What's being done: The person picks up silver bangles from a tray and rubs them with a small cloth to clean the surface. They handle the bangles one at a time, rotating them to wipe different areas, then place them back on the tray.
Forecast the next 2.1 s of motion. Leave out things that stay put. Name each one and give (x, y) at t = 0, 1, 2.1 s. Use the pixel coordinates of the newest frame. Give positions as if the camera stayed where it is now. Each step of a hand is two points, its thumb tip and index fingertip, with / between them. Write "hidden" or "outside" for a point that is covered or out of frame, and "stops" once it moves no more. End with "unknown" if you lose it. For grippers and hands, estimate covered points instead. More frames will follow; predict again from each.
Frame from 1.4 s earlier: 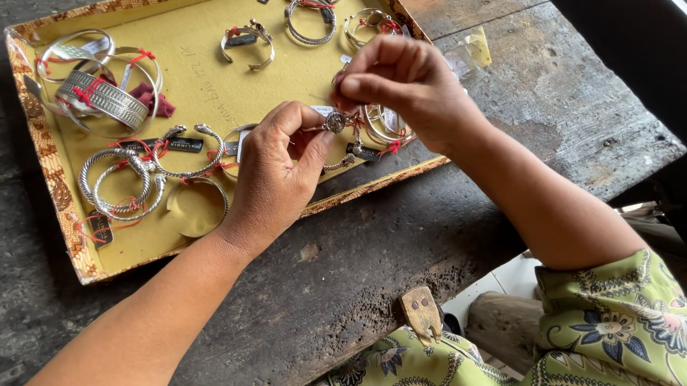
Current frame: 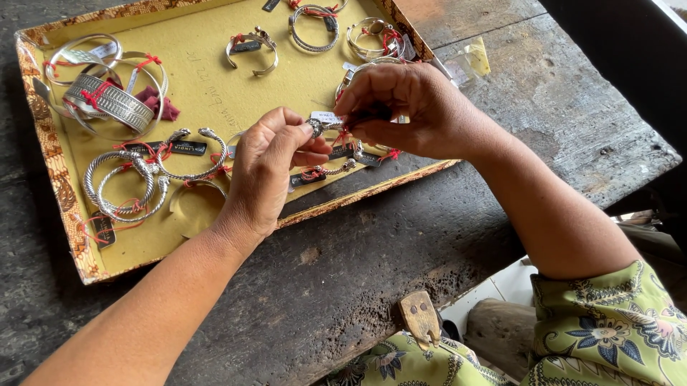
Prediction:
small dark red cloth: (369, 114) (375, 97) hidden
left hand: (304, 128)/(311, 138) (326, 127)/(330, 137) (325, 131)/(337, 140)
right hand: (350, 134)/(344, 117) (344, 116)/(348, 100) (321, 136)/(307, 113)

